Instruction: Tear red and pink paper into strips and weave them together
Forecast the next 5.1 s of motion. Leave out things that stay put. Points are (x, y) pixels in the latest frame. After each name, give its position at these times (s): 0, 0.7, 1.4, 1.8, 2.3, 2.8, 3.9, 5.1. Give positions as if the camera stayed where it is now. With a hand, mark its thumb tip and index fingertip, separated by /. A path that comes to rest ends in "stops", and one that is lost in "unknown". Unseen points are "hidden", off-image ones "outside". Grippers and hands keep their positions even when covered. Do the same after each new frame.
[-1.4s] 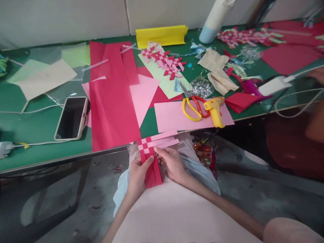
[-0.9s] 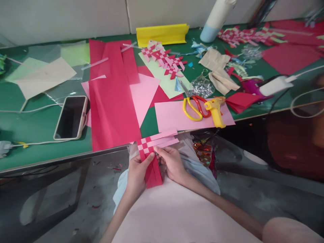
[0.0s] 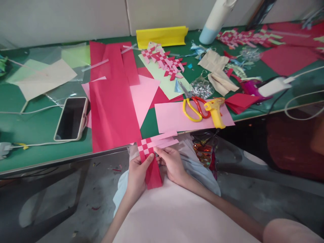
left hand: (153, 154)/(154, 156) (155, 155)/(156, 156) (154, 152)/(154, 154) (150, 151)/(149, 152) (153, 153)/(152, 154) (154, 153)/(154, 155) (154, 148)/(150, 148) (158, 151)/(159, 153)
right hand: (155, 147)/(157, 154) (156, 146)/(158, 154) (155, 148)/(155, 154) (161, 147)/(162, 151) (156, 138)/(156, 140) (157, 140)/(157, 142) (158, 145)/(155, 146) (154, 139)/(156, 140)

